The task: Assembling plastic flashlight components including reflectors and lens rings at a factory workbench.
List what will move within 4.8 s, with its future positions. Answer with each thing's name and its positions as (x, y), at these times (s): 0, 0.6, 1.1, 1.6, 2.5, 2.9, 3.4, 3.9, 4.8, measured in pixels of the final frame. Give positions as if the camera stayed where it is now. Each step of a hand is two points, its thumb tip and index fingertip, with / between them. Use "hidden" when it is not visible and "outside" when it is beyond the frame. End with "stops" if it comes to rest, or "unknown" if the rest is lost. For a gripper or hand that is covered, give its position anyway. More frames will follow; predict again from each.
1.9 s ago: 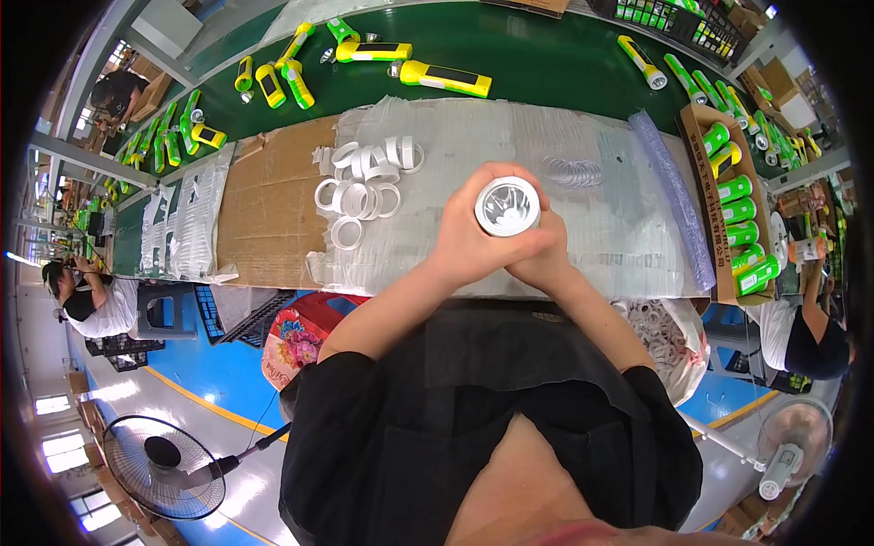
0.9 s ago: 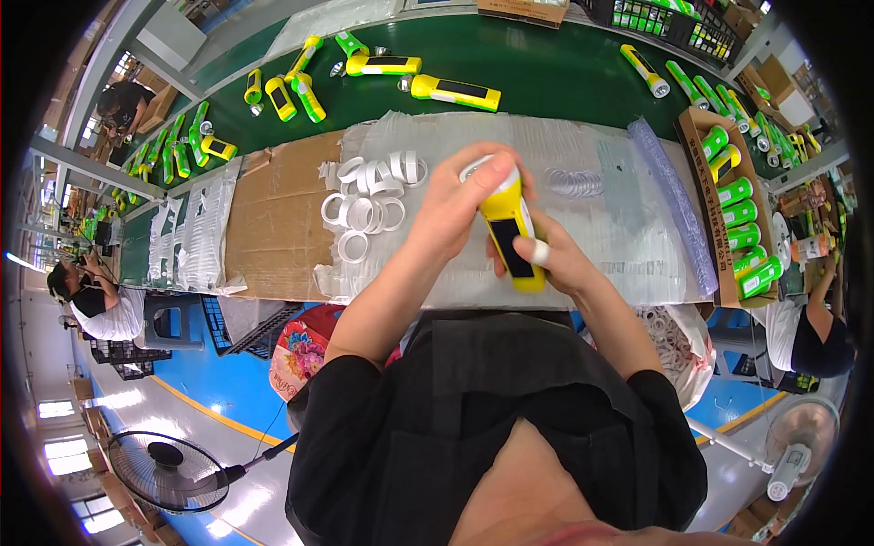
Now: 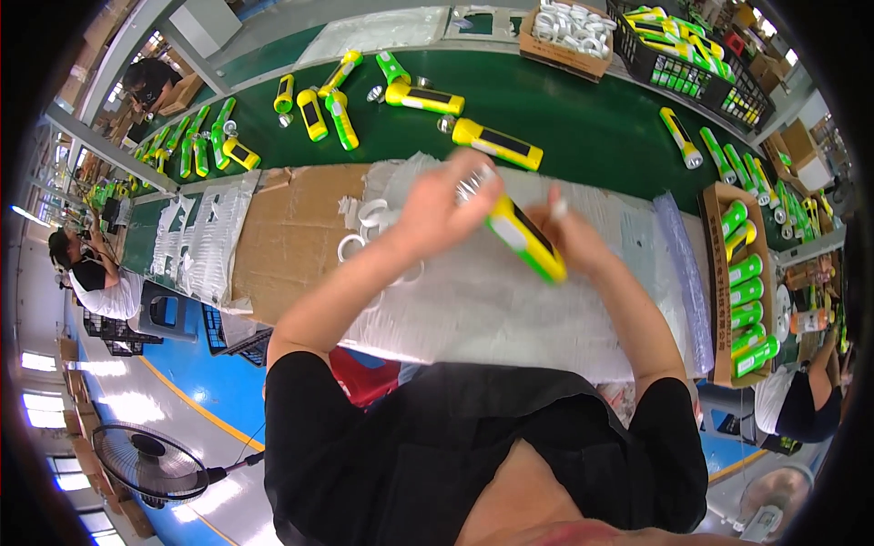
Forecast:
green and yellow flashlight: (513, 225) (671, 158) stops
green and yellow flashlight: (497, 143) (536, 152) (547, 251) (541, 359) (612, 341) (617, 348) (561, 354) (580, 311) (558, 295)
clear plastic lens disc: hidden hidden hidden hidden hidden (574, 242) (551, 311) (594, 267) hidden
left hand: (498, 184)/(484, 165) (531, 103)/(525, 91) (498, 198)/(515, 200) (445, 280)/(443, 228) (569, 261)/(579, 223) (572, 264)/(581, 227) (537, 316)/(564, 290) (521, 251)/(538, 216) (535, 293)/(552, 265)
right hand: (552, 184)/(519, 223) (515, 164)/(512, 126) (524, 263)/(547, 213) (548, 303)/(528, 286) (643, 291)/(607, 274) (626, 309)/(600, 283) (545, 320)/(531, 288) (598, 276)/(581, 238) (549, 272)/(553, 231)

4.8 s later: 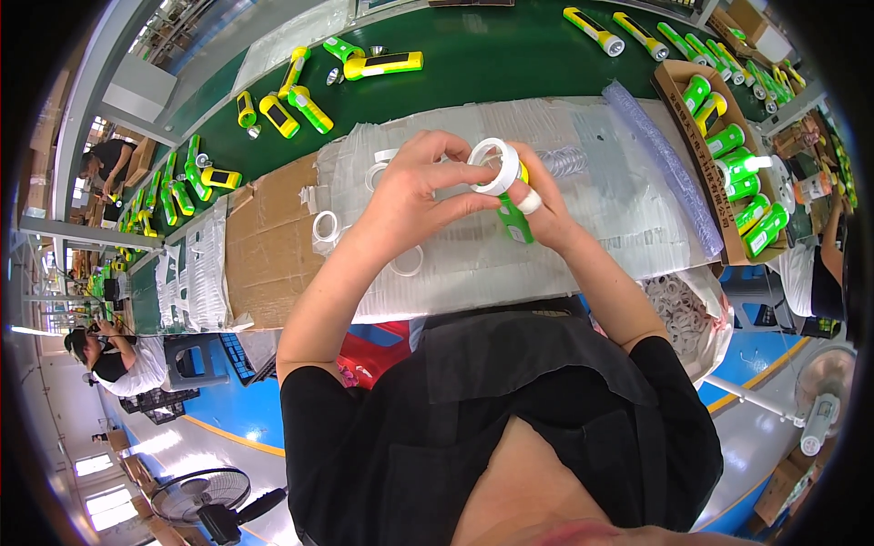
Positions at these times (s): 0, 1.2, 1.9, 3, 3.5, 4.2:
green and yellow flashlight: (508, 198) (534, 206) (534, 206) (506, 233) (518, 232) (520, 236)
white plastic lens ring: (493, 167) (549, 163) (550, 158) (492, 178) (500, 173) (502, 182)
left hand: (488, 206)/(494, 172) (558, 200)/(544, 162) (558, 195)/(543, 161) (504, 161)/(516, 159) (502, 177)/(519, 157) (501, 197)/(510, 146)
right hand: (499, 183)/(492, 144) (551, 195)/(559, 155) (533, 186)/(558, 141) (485, 259)/(488, 238) (502, 259)/(500, 247) (505, 269)/(505, 260)

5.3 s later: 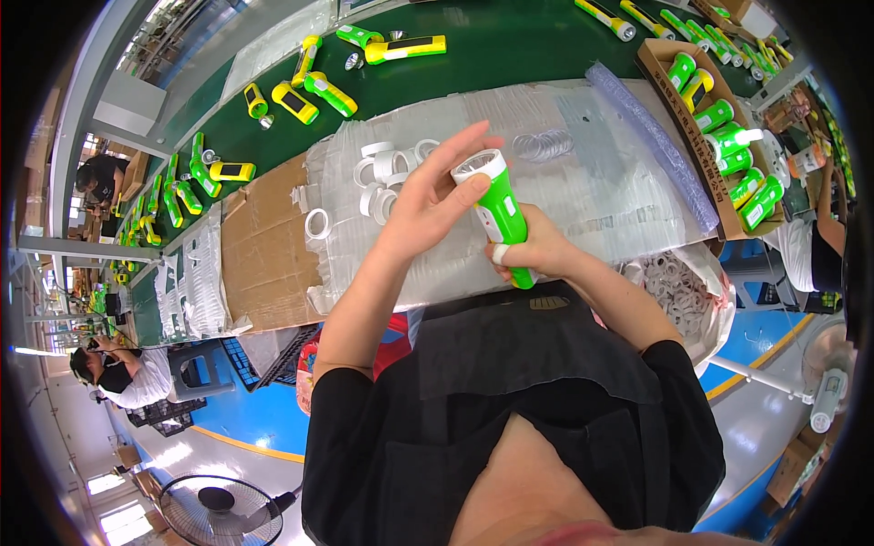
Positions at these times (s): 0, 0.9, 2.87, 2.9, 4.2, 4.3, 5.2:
green and yellow flashlight: (500, 218) (497, 212) (511, 39) stops
green and yellow flashlight with white hook: (731, 142) (731, 142) (597, 109) (576, 110) (494, 197) (494, 196) (494, 220)
white plastic lens ring: (479, 168) (475, 167) (513, 55) stops
white plastic lens ring: hidden hidden (514, 95) (491, 96) (485, 174) (484, 178) (484, 203)
left hand: (485, 178)/(485, 124) (476, 171)/(490, 133) (537, 102)/(521, 64) (514, 95)/(506, 66) (502, 212)/(481, 126) (504, 219)/(487, 127) (515, 221)/(511, 179)
right hand: (490, 254)/(484, 233) (489, 245)/(483, 220) (690, 111)/(674, 85) (676, 115)/(656, 84) (480, 227)/(480, 189) (488, 224)/(486, 186) (483, 261)/(476, 224)

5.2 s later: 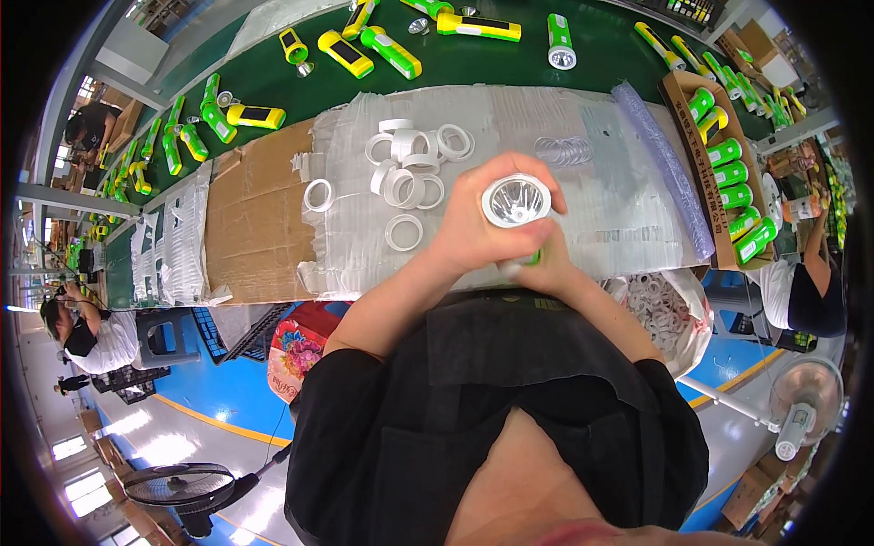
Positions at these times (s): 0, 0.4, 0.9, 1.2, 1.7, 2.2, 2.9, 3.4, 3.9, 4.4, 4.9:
green and yellow flashlight with white hook: (518, 218) (534, 234) (543, 213) (555, 211) (615, 265) (627, 284) (562, 251) (546, 250) (524, 239) (519, 265) (487, 223)
white plastic lens ring: (516, 201) (517, 187) (514, 201) (512, 206) (506, 194) (508, 196) (506, 203) (487, 195) (492, 203) (477, 218) (454, 168)
left hand: (545, 224)/(547, 182) (538, 204)/(538, 166) (516, 170)/(515, 184) (526, 168)/(529, 204) (497, 157)/(531, 187) (490, 155)/(531, 183) (479, 161)/(522, 176) (493, 183)/(504, 169) (482, 193)/(511, 186) (465, 211)/(496, 192) (481, 168)/(490, 160)
right hand: (495, 258)/(493, 219) (520, 265)/(514, 244) (562, 234)/(560, 204) (589, 225)/(580, 192) (617, 276)/(631, 246) (618, 291)/(623, 271) (559, 258)/(547, 244) (546, 247)/(540, 244) (522, 252)/(526, 230) (517, 239)/(497, 261) (488, 225)/(474, 216)

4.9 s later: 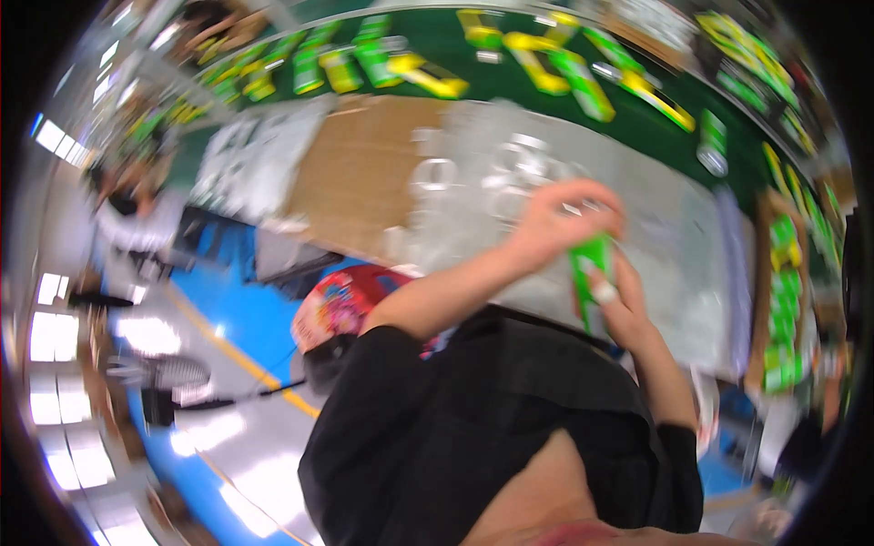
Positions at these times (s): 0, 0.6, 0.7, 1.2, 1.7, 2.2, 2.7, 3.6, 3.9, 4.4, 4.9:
green and yellow flashlight with white hook: (591, 266) (600, 310) (602, 240) (653, 254) (632, 280) (632, 271) (637, 264) (640, 270) (615, 225) (481, 33) (494, 42)
green and yellow flashlight: (658, 101) (658, 101) (658, 101) (658, 101) (658, 101) (658, 101) (658, 101) (658, 101) (658, 101) (685, 111) (693, 141)
white plastic lens ring: (584, 207) (591, 179) (592, 173) (666, 196) (646, 243) (641, 261) (651, 253) (641, 212) (598, 173) (477, 51) (489, 55)
left hand: (608, 217)/(615, 214) (660, 211)/(661, 210) (630, 166)/(628, 167) (633, 210)/(633, 170) (639, 281)/(657, 240) (641, 300)/(657, 262) (647, 262)/(655, 237) (599, 156)/(631, 204) (597, 187)/(589, 173) (480, 57)/(463, 40) (655, 116)/(640, 100)
right hand: (590, 269)/(579, 256) (644, 262)/(586, 245) (582, 253)/(589, 222) (636, 257)/(613, 240) (594, 319)/(584, 282) (587, 303)/(601, 246) (582, 271)/(592, 248) (657, 256)/(603, 264) (614, 233)/(599, 227) (670, 126)/(673, 98) (660, 155)/(679, 120)

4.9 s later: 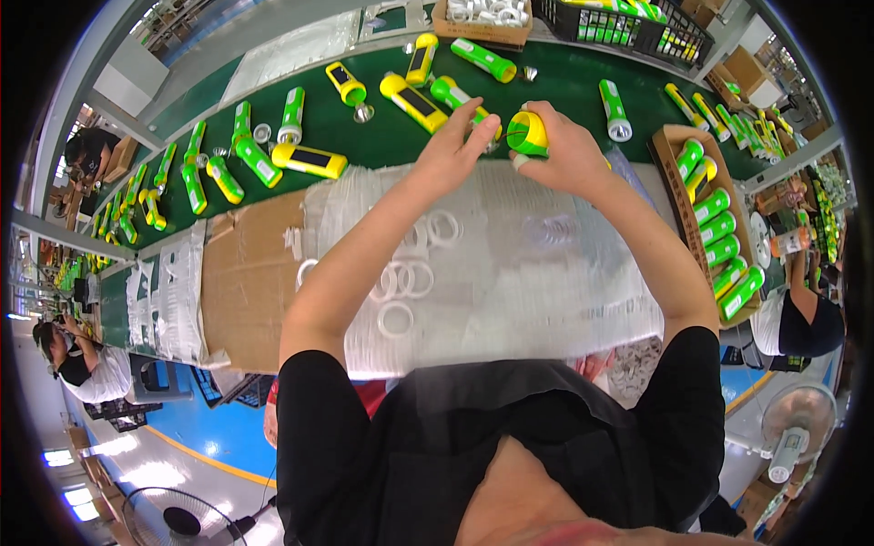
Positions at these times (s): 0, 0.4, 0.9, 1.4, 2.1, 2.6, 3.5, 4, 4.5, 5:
green and yellow flashlight: (539, 139) (529, 376) (576, 358) (599, 350) (535, 367) (511, 305) (519, 331) (519, 318) (512, 301) (463, 223)
white plastic lens ring: hidden hidden hidden hidden hidden (465, 207) (537, 249) (548, 237) (526, 223) (413, 193)
clear plastic lens disc: hidden hidden hidden (539, 237) (527, 299) (505, 240) hidden hidden hidden hidden
left hand: (495, 119)/(479, 102) (498, 279)/(517, 272) (536, 232)/(532, 199) (542, 256)/(546, 219) (518, 309)/(534, 262) (465, 239)/(459, 211) (538, 286)/(537, 247) (547, 275)/(544, 241) (535, 260)/(520, 224) (427, 181)/(431, 160)
right hand: (518, 155)/(528, 106) (493, 302)/(478, 268) (575, 287)/(550, 268) (584, 287)/(557, 266) (524, 302)/(511, 270) (493, 249)/(488, 216) (551, 274)/(545, 237) (532, 261)/(571, 221) (523, 261)/(528, 208) (472, 244)/(472, 224)

